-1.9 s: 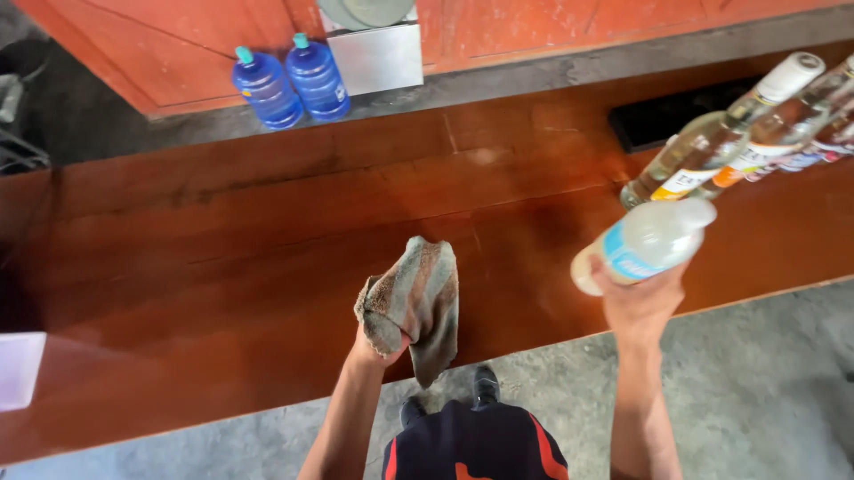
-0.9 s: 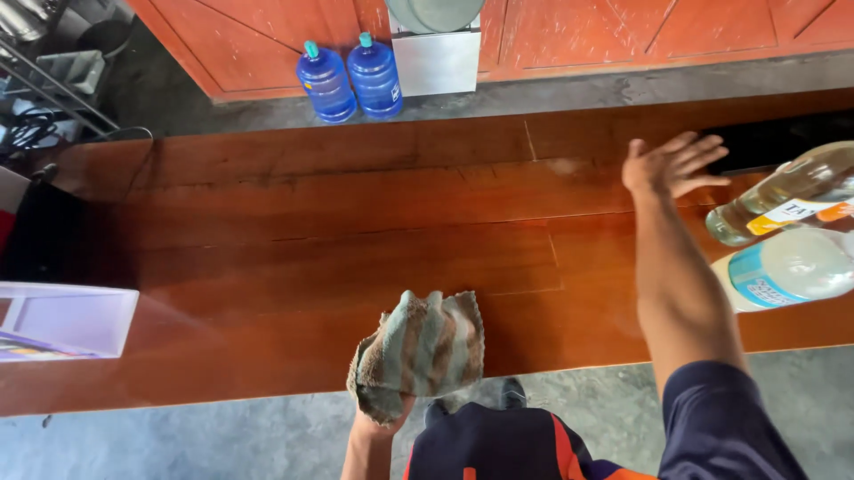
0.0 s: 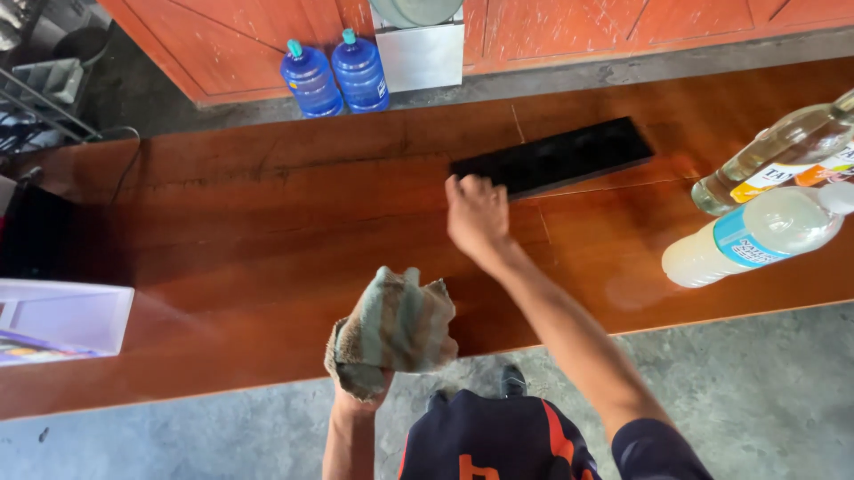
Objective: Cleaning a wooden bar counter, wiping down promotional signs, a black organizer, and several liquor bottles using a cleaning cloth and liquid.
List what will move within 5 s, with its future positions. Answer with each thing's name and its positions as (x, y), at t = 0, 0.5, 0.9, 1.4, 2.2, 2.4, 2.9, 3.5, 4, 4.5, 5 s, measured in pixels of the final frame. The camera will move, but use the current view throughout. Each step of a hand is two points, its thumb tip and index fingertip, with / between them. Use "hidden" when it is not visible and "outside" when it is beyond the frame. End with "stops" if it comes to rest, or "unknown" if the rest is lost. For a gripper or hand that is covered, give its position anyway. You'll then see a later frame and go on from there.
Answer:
striped grey cleaning cloth: (392, 327) (355, 350) (401, 340) (449, 330) (412, 368) (395, 373) (364, 323) (434, 266) (438, 265) (522, 245) (421, 242)
plastic bottle of cloudy liquid with blue label: (751, 237) (751, 237) (751, 237) (753, 272) (584, 262) (540, 244) (621, 236) (737, 250) (726, 247) stops
long black organizer with round holes: (551, 159) (483, 217) (498, 239) stops
left hand: (398, 350)/(372, 318) (376, 362)/(360, 332) (407, 375)/(409, 337) (455, 376)/(445, 308) (406, 383)/(405, 354) (409, 386)/(397, 362) (384, 344)/(380, 336) (474, 280)/(451, 221) (461, 280)/(479, 255) (432, 255)/(415, 214) (416, 258)/(413, 218)
right hand: (461, 204)/(454, 178) (538, 213)/(546, 188) (674, 302)/(751, 311) (709, 288)/(796, 243) (595, 286)/(548, 236) (554, 265)/(508, 219) (628, 264)/(598, 202) (694, 268)/(788, 234) (703, 285)/(830, 287) (549, 217)/(531, 215) (426, 264)/(424, 234)

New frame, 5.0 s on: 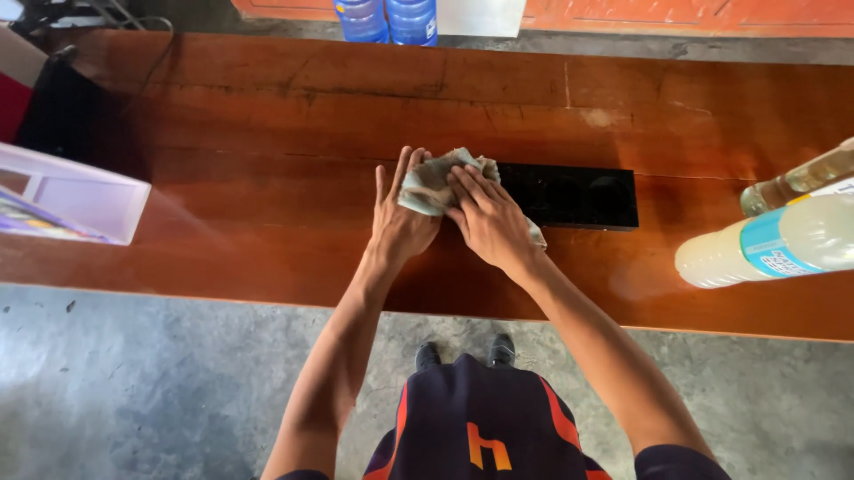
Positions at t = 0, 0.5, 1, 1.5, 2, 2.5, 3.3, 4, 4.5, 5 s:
striped grey cleaning cloth: (447, 187) (540, 209) (471, 181) (591, 179) (499, 179) (654, 150) (614, 228) (560, 215) (620, 200) (438, 204)
long black organizer with round holes: (527, 195) (527, 195) (527, 195) (527, 195) (527, 195) (527, 195) (527, 195) (527, 195) (516, 225) (534, 206)
left hand: (439, 204)/(443, 161) (440, 193)/(423, 155) (436, 197)/(424, 157) (443, 194)/(424, 155) (447, 195)/(428, 155) (448, 194)/(430, 155) (452, 196)/(429, 156) (466, 208)/(435, 155) (456, 253)/(439, 206) (421, 222)/(405, 207)
right hand: (448, 210)/(451, 178) (561, 214)/(563, 199) (474, 197)/(473, 182) (625, 176)/(621, 172) (513, 190)/(500, 179) (685, 150)/(698, 142) (595, 249)/(599, 224) (573, 253)/(560, 240) (647, 222)/(639, 223) (451, 233)/(455, 218)

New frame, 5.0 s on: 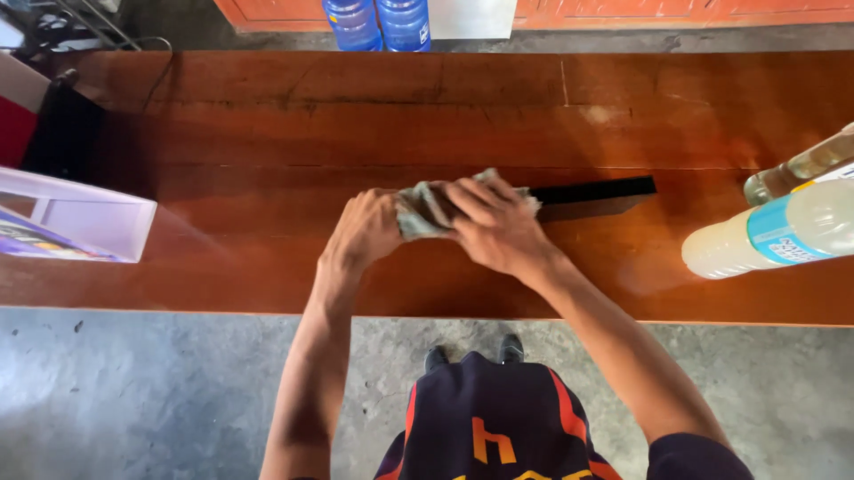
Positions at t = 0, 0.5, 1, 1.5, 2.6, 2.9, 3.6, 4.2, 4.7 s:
striped grey cleaning cloth: (440, 207) (606, 182) (568, 162) (420, 216) (559, 187) (440, 219) (547, 193) (617, 187) (618, 159)
long black organizer with round holes: (536, 204) (506, 210) (473, 215) (490, 209) (469, 214) (496, 211) (474, 216) (500, 214) (537, 164)
left hand: (425, 225)/(408, 211) (430, 224)/(409, 206) (360, 209)/(371, 238) (343, 227)/(395, 217) (340, 196)/(375, 223) (350, 203)/(388, 222) (351, 202)/(392, 225) (387, 211)/(390, 202) (526, 227)/(480, 111)
right hand: (454, 234)/(458, 219) (621, 191)/(622, 173) (550, 174)/(549, 146) (367, 240)/(381, 231) (532, 199)/(555, 159) (396, 255)/(401, 199) (535, 214)/(549, 162) (651, 160)/(619, 172) (661, 113)/(656, 123)

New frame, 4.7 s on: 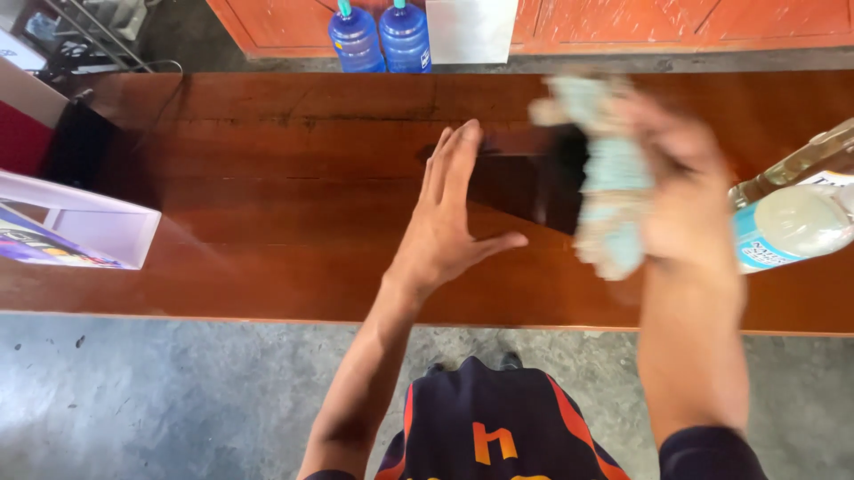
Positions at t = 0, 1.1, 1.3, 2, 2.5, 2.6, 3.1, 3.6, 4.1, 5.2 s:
striped grey cleaning cloth: (603, 171) (486, 223) (568, 209) (441, 233) (535, 232) (548, 237) (530, 208) (462, 188) (352, 194) (477, 214)
long black organizer with round holes: (527, 176) (466, 215) (462, 213) (470, 224) (443, 214) (452, 211) (461, 224) stops
left hand: (518, 236)/(472, 126) (437, 231)/(428, 219) (433, 234)/(422, 220) (437, 249)/(432, 228) (391, 249)/(380, 229) (351, 231)/(350, 203) (367, 235)/(357, 218) (370, 234)/(361, 215) (370, 239)/(366, 220) (370, 222)/(358, 233)
right hand: (641, 128)/(637, 137) (505, 223)/(504, 218) (586, 211)/(584, 208) (448, 248)/(453, 239) (554, 242)/(562, 236) (565, 241)/(572, 237) (543, 216)/(541, 195) (463, 209)/(455, 189) (353, 214)/(341, 204) (479, 208)/(487, 200)

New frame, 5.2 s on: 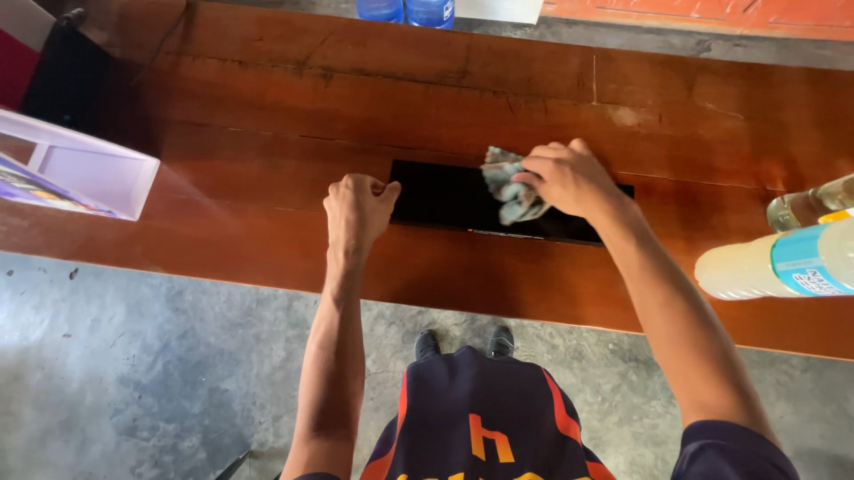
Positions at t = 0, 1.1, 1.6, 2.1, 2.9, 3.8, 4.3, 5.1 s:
striped grey cleaning cloth: (514, 185) (627, 227) (436, 217) (536, 233) (462, 208) (476, 174) (554, 171) (612, 203)
right hand: (517, 179)/(526, 171) (633, 233)/(636, 232) (434, 245)/(420, 221) (557, 258)/(536, 242) (453, 224)/(439, 198) (462, 197)/(451, 168) (578, 179)/(570, 168) (618, 193)/(637, 192)

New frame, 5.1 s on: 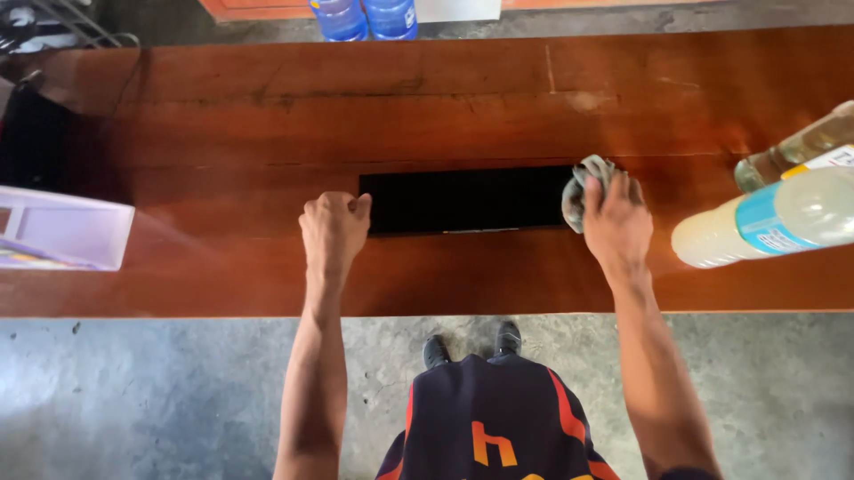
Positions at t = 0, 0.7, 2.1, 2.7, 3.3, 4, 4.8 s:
striped grey cleaning cloth: (587, 191) (403, 233) (309, 245) (342, 163) (328, 222) (382, 147) (519, 163)
left hand: (367, 194)/(352, 223) (369, 195)/(359, 214) (281, 243)/(289, 227) (356, 184)/(349, 158) (319, 207)/(311, 182) (398, 156)/(413, 145) (570, 190)/(588, 170)
right hand: (592, 180)/(610, 177) (415, 259)/(389, 251) (447, 239)/(440, 214) (440, 231)/(432, 210) (442, 223)/(433, 203) (517, 240)/(565, 158) (538, 241)/(614, 145)

